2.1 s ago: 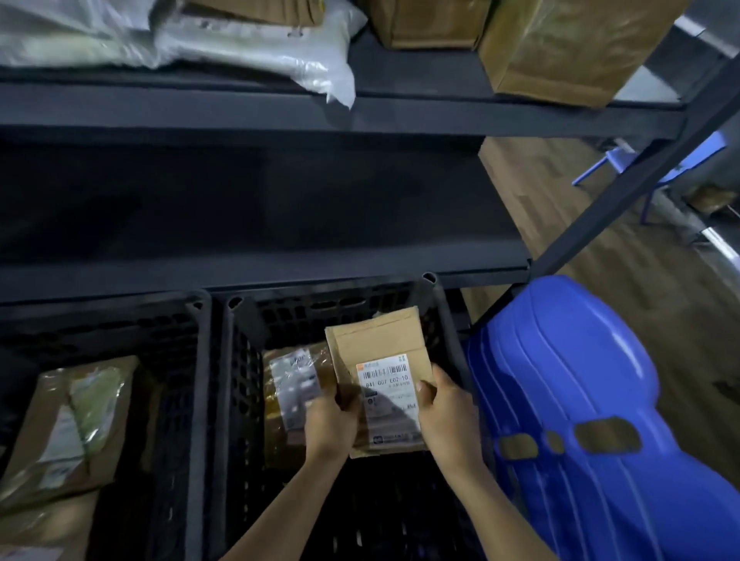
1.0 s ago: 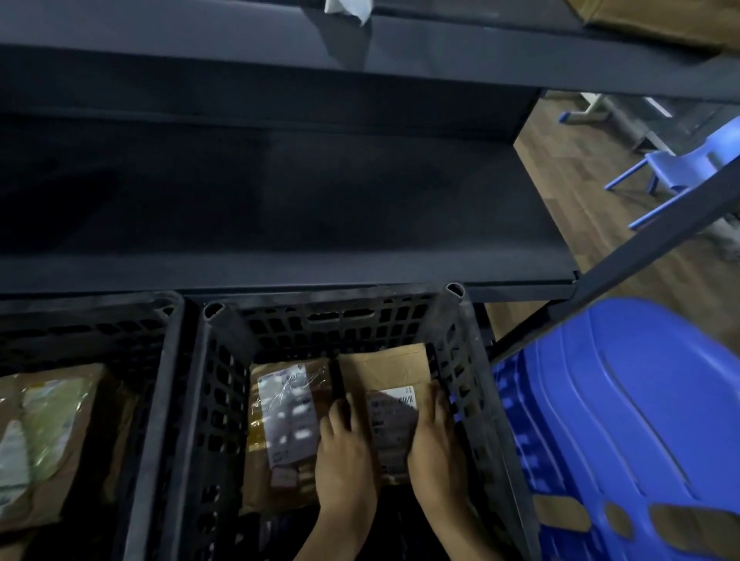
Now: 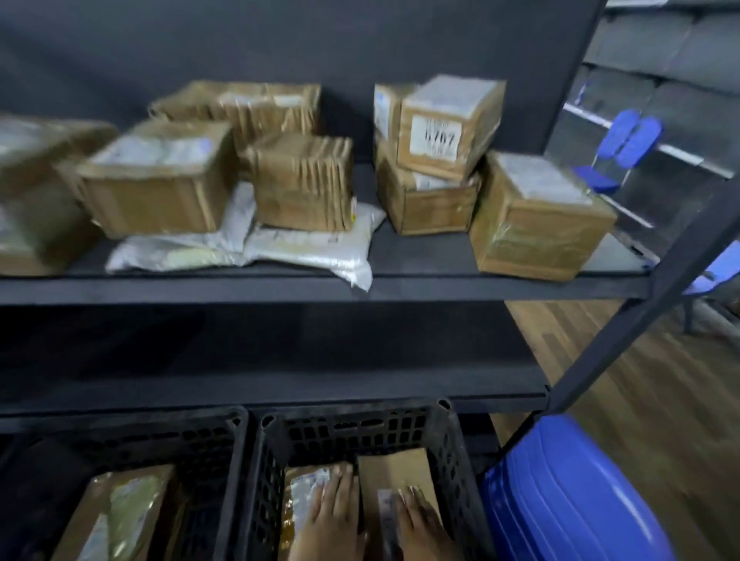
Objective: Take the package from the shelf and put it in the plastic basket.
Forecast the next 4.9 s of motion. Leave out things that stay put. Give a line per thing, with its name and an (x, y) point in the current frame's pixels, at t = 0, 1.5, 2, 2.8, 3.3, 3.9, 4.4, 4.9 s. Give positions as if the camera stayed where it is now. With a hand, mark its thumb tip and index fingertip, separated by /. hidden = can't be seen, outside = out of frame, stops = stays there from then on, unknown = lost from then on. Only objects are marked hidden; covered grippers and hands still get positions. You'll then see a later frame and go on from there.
small taped box with purple-marked label: (160, 177) (201, 173) (178, 160) (130, 325) (196, 328) (293, 401) (299, 457) outside

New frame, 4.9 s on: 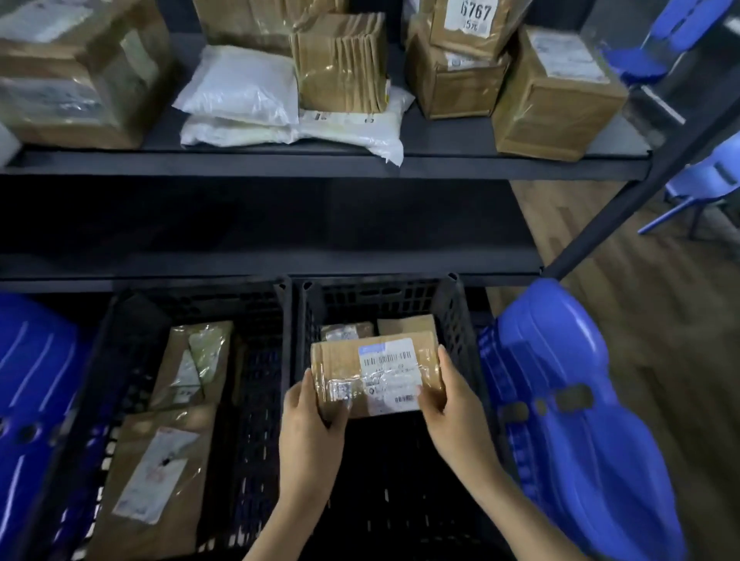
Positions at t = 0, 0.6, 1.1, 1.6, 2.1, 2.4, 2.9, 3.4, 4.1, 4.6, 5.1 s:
small taped box with purple-marked label: (377, 374) (377, 438) (366, 433) stops
tall brown box with orange-logo label: (557, 93) (557, 93) (557, 93) (557, 93) (557, 93) (557, 93) (557, 93) (557, 93) (558, 86) (578, 84) (600, 85)
left hand: (344, 398)/(313, 361) (362, 467)/(346, 454) (355, 453)/(354, 452) (358, 451)/(339, 437) (366, 384)/(351, 347) (344, 300)/(327, 244) (353, 125)/(333, 36) (486, 99)/(489, 20) (534, 127)/(556, 52) (559, 134)/(574, 62) (591, 126)/(597, 52)
right hand: (419, 389)/(440, 342) (407, 446)/(424, 414) (403, 437)/(398, 437) (405, 439)/(392, 439) (402, 382)/(400, 349) (391, 294)/(401, 245) (432, 111)/(453, 28) (540, 110)/(586, 35) (576, 138)/(595, 69) (595, 147)/(618, 80) (625, 138)/(649, 61)

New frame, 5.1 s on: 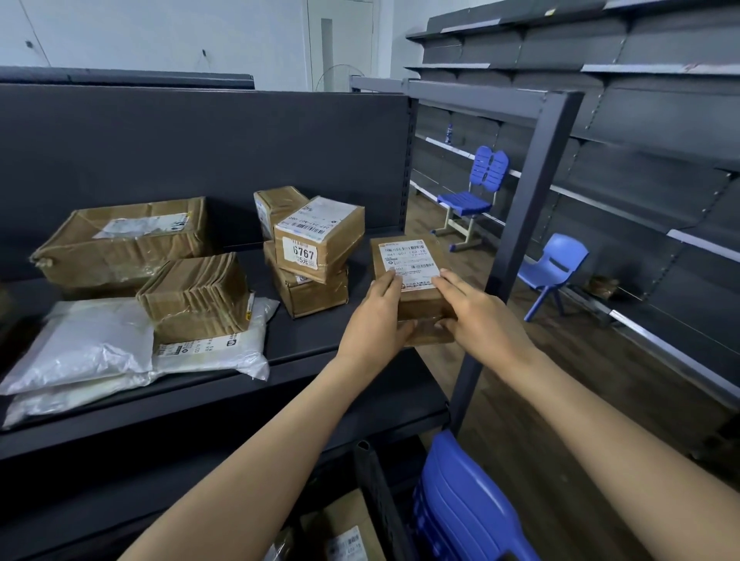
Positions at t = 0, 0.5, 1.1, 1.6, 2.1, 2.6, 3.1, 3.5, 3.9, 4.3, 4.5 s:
tall brown box with orange-logo label: (410, 286) (389, 227) (220, 350) (123, 518) outside hidden outside outside outside outside outside
left hand: (413, 319)/(398, 268) (360, 255)/(331, 220) (184, 378)/(214, 366) (112, 526)/(111, 471) outside outside outside outside outside outside outside
right hand: (442, 321)/(434, 270) (434, 301)/(444, 241) (300, 403)/(324, 321) (219, 480)/(209, 447) outside/(73, 532) outside outside outside outside outside outside

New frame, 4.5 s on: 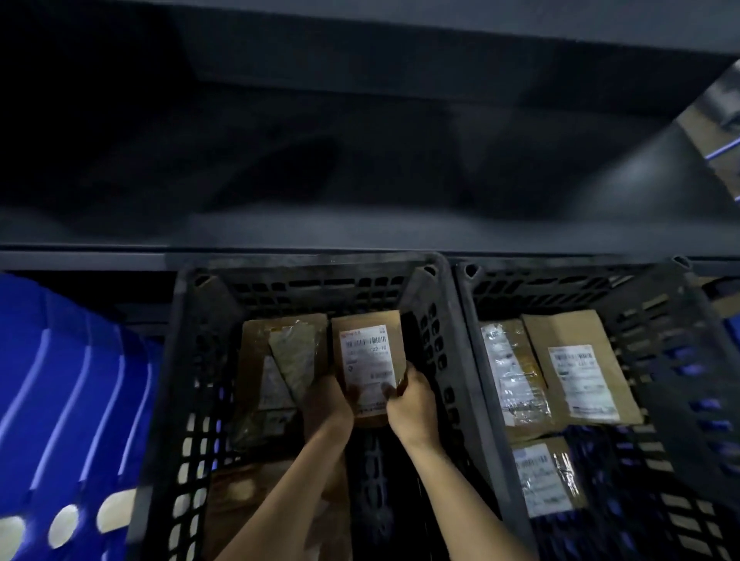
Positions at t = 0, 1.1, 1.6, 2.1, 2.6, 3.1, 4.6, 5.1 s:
tall brown box with orange-logo label: (369, 364) (382, 382) stops
left hand: (346, 381)/(342, 384) (328, 378)/(311, 317) (266, 128)/outside unknown
right hand: (386, 381)/(393, 367) (386, 391)/(377, 328) (401, 206)/(417, 54) unknown

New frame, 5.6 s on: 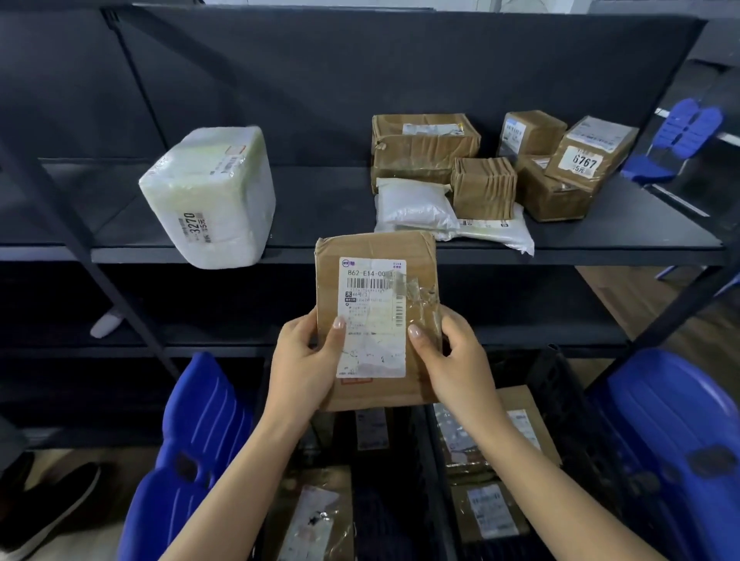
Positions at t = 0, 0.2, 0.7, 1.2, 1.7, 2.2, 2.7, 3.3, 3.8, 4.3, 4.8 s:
wide taped cardboard box with long label: (377, 320) (378, 363) (382, 467) (381, 507) (383, 521) (387, 527) (385, 524) (384, 521) (384, 524) (386, 518) (386, 518)
left hand: (344, 314)/(358, 311) (345, 365)/(345, 356) (353, 470)/(352, 476) (352, 511)/(353, 514) (354, 526)/(355, 527) (362, 529)/(360, 522) (373, 543)/(367, 492) (373, 525)/(372, 502) (366, 524)/(361, 505) (334, 414)/(330, 371) (262, 270)/(227, 212)
right hand: (411, 326)/(417, 295) (408, 370)/(418, 339) (409, 468)/(427, 436) (407, 510)/(421, 478) (415, 532)/(426, 485) outside/(394, 494) (408, 543)/(398, 492) (404, 537)/(392, 498) (403, 535)/(400, 503) (379, 424)/(374, 372) (305, 281)/(311, 221)

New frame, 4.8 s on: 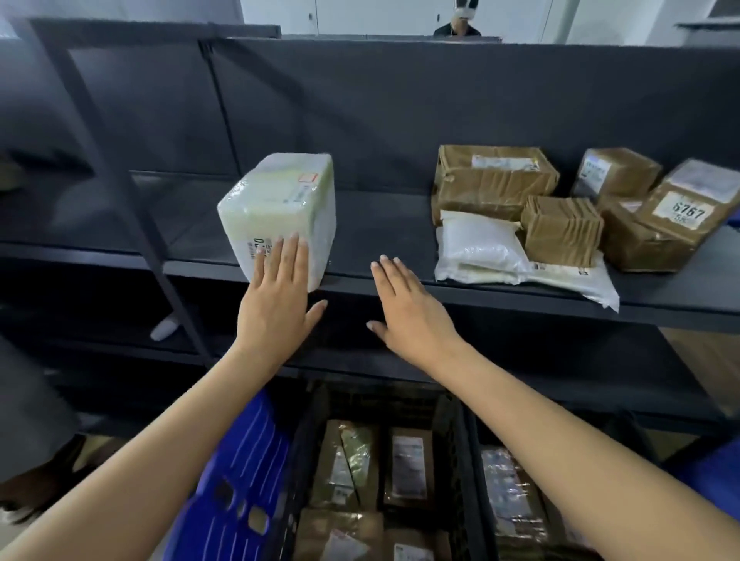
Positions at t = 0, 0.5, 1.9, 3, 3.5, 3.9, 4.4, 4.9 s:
white foam box: (281, 217) (278, 218) (375, 239) (669, 421) (688, 388) (703, 384) (679, 465) (641, 430)
left hand: (322, 299)/(296, 240) (269, 236)/(216, 174) (330, 241)/(338, 236) (619, 414)/(598, 380) (599, 348)/(619, 391) (673, 405)/(616, 343) (712, 445)/(666, 422) (654, 419)/(612, 424)
right hand: (365, 316)/(378, 254) (284, 245)/(299, 178) (366, 326)/(409, 241) outside outside outside outside outside/(680, 326)

